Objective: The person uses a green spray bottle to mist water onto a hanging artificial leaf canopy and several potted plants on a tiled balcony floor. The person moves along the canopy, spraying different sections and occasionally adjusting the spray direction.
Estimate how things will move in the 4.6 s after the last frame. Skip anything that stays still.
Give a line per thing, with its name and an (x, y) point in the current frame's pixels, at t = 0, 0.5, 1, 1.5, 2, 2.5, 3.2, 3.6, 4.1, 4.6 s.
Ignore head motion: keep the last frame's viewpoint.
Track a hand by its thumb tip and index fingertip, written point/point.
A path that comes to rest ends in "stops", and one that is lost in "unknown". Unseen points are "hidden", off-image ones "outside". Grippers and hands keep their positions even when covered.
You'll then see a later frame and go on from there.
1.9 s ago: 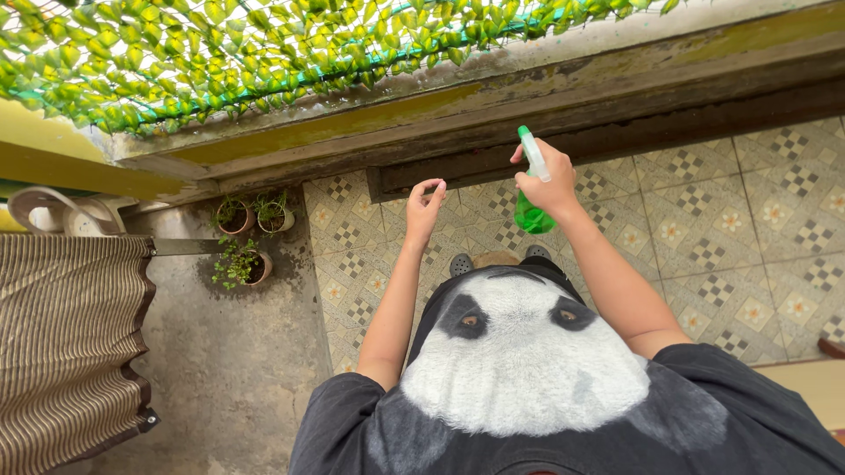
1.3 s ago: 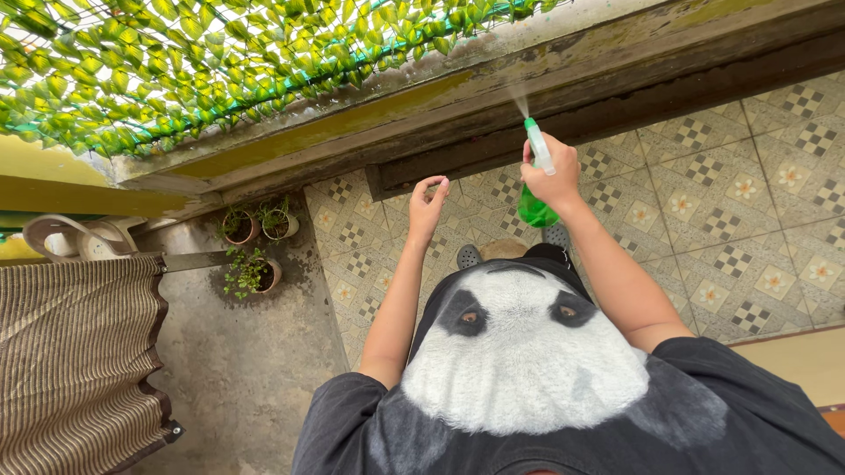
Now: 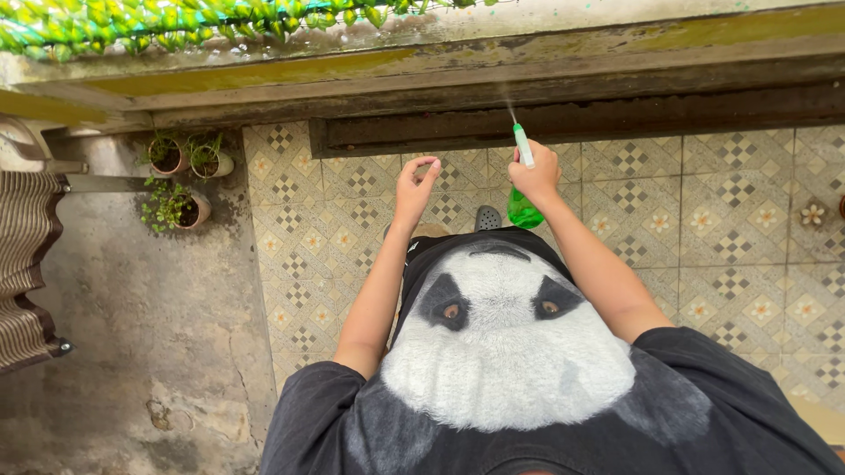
green spray bottle: (526, 186) (521, 190) (515, 178) (520, 164) (546, 137) (510, 124) (500, 153) (544, 160) (628, 115) (721, 67)
left hand: (437, 165)/(435, 159) (431, 162)/(430, 157) (426, 163)/(425, 158) (426, 165)/(427, 160) (429, 165)/(430, 161) (420, 173)/(420, 169) (449, 197)/(439, 172) (503, 183)/(496, 152) (535, 128)/(526, 104) (543, 27)/(530, 7)
right hand: (516, 163)/(515, 158) (515, 166)/(512, 161) (510, 152)/(508, 148) (514, 139)/(514, 134) (542, 110)/(542, 105) (500, 96)/(496, 91) (492, 132)/(490, 116) (540, 134)/(539, 132) (625, 89)/(624, 75) (720, 34)/(721, 22)

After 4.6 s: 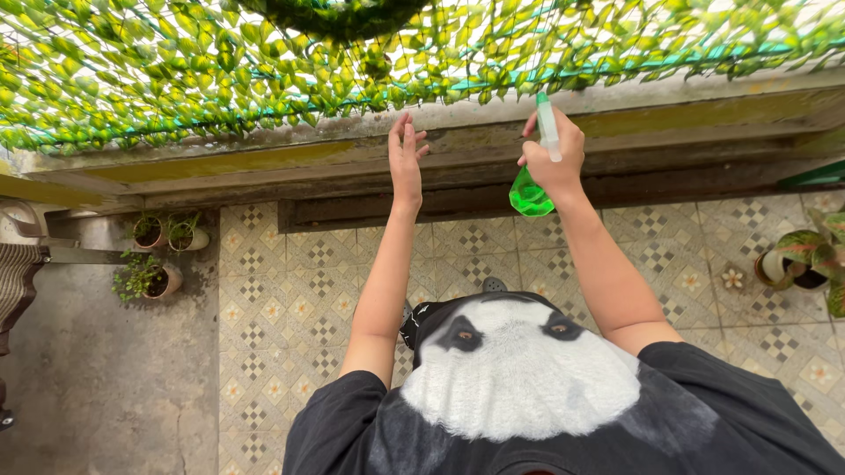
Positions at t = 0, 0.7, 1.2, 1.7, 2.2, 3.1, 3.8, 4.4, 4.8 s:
green spray bottle: (539, 165) (569, 137) (506, 145) (447, 166) (386, 177) (394, 193) (464, 155) (489, 156) (440, 149)
left hand: (406, 128)/(405, 112) (504, 134)/(501, 88) (527, 163)/(498, 87) (463, 150)/(431, 120) (386, 154)/(380, 137) (399, 171)/(392, 158) (474, 134)/(469, 118) (501, 138)/(499, 120) (447, 127)/(442, 117)
right hand: (533, 140)/(531, 133) (566, 105)/(565, 95) (492, 119)/(496, 93) (444, 175)/(436, 102) (430, 166)/(424, 119) (450, 173)/(446, 139) (531, 100)/(530, 89) (538, 133)/(535, 122) (514, 144)/(511, 134)

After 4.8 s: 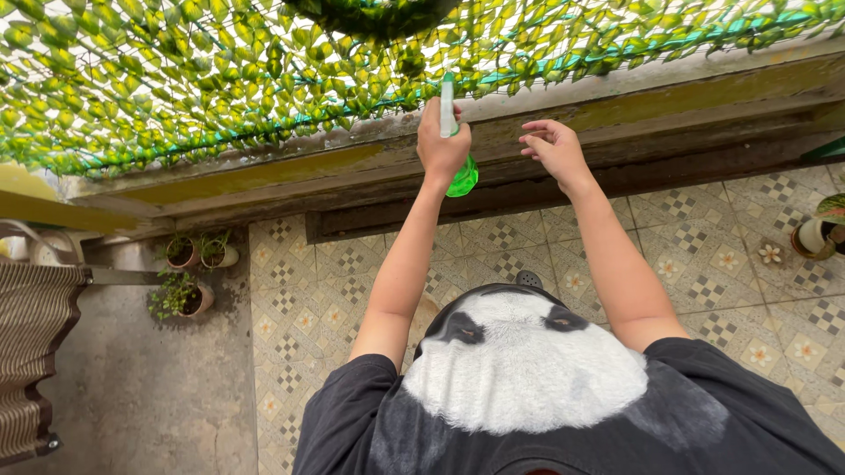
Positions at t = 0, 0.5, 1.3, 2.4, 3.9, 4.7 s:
green spray bottle: (456, 146) (431, 189) (412, 252) (440, 258) (485, 237) (511, 239)
left hand: (461, 124)/(455, 114) (435, 172)/(431, 152) (414, 237)/(410, 221) (451, 228)/(429, 213) (387, 233)/(386, 227) (390, 232)/(394, 228)
right hand: (529, 137)/(524, 128) (496, 162)/(492, 155) (484, 198)/(481, 192) (434, 268)/(435, 211) (479, 212)/(476, 211) (512, 212)/(509, 211)

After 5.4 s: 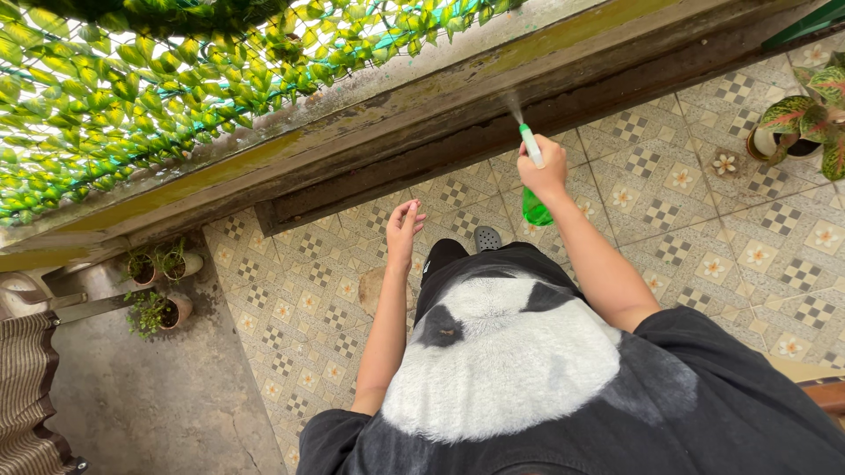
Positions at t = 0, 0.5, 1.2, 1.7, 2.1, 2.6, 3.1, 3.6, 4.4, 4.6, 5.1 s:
green spray bottle: (535, 183) (510, 185) (458, 198) (443, 229) (449, 218) (462, 191) (485, 155) (512, 158) (475, 206) (460, 212) (428, 226)
left hand: (412, 206)/(416, 201) (435, 214)/(431, 201) (471, 189)/(438, 159) (447, 212)/(436, 199) (448, 198)/(439, 187) (463, 174)/(455, 159) (489, 138)/(483, 121) (521, 137)/(517, 126) (476, 186)/(472, 179) (457, 193)/(454, 185) (417, 206)/(413, 203)
right hand: (527, 155)/(522, 155) (497, 160)/(494, 159) (452, 206)/(438, 155) (478, 203)/(469, 156) (501, 192)/(491, 155) (523, 179)/(514, 146) (529, 173)/(521, 143) (556, 171)/(550, 145) (543, 172)/(535, 152) (528, 175)/(518, 155) (509, 182)/(500, 163)

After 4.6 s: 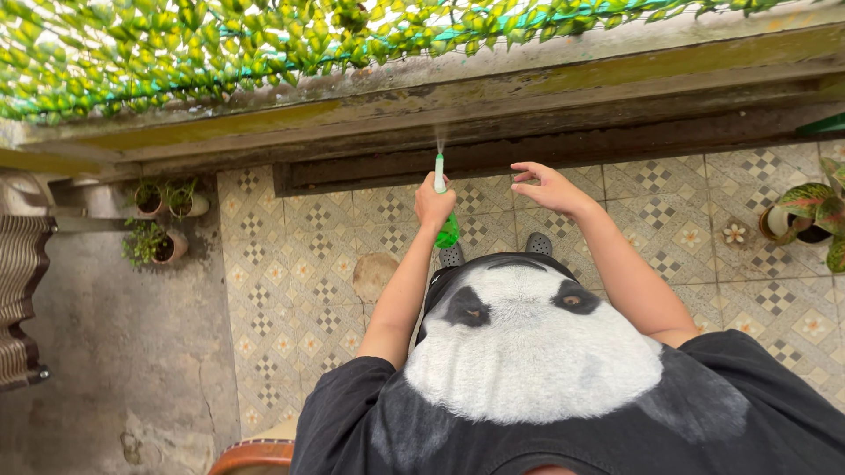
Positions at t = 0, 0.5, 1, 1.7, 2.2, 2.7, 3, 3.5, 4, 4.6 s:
green spray bottle: (444, 210) (410, 215) (381, 226) (463, 203) (545, 160) (575, 138) (606, 137) (606, 146) (567, 171) (551, 188)
left hand: (445, 190)/(444, 181) (404, 193)/(402, 189) (372, 206)/(368, 201) (490, 186)/(452, 145) (446, 165)/(441, 135) (437, 158)/(458, 146) (449, 158)/(470, 149) (460, 163)/(478, 156) (446, 173)/(463, 167) (437, 179)/(452, 177)
right hand: (516, 189)/(513, 168) (496, 191)/(493, 171) (474, 203)/(472, 172) (450, 204)/(445, 158) (533, 147)/(538, 136) (571, 115)/(572, 105) (605, 111)/(608, 99) (608, 121)/(610, 113) (565, 145)/(562, 143) (550, 160)/(547, 157)

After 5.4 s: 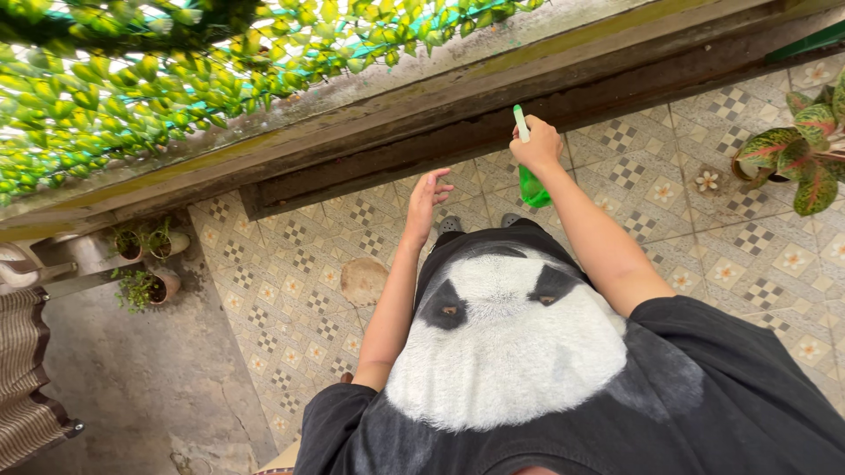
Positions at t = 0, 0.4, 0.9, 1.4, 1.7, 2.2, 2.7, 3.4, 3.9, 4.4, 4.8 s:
green spray bottle: (529, 165) (513, 172) (495, 173) (468, 190) (463, 188) (454, 204) (446, 195) (455, 168) (437, 160) (473, 161) (468, 192)
left hand: (430, 176)/(447, 170) (424, 177)/(442, 171) (451, 201)/(440, 172) (476, 176)/(456, 148) (473, 175)/(462, 148) (455, 183)/(447, 170) (444, 177)/(439, 165) (455, 150)/(450, 135) (437, 135)/(434, 126) (476, 137)/(471, 126) (468, 170)/(465, 162)
right hand: (520, 139)/(518, 136) (499, 149)/(499, 146) (478, 154)/(476, 147) (456, 188)/(454, 147) (478, 189)/(465, 148) (522, 149)/(519, 111) (520, 154)/(512, 119) (519, 154)/(512, 120) (520, 152)/(515, 120) (525, 155)/(523, 124) (513, 158)/(511, 130)

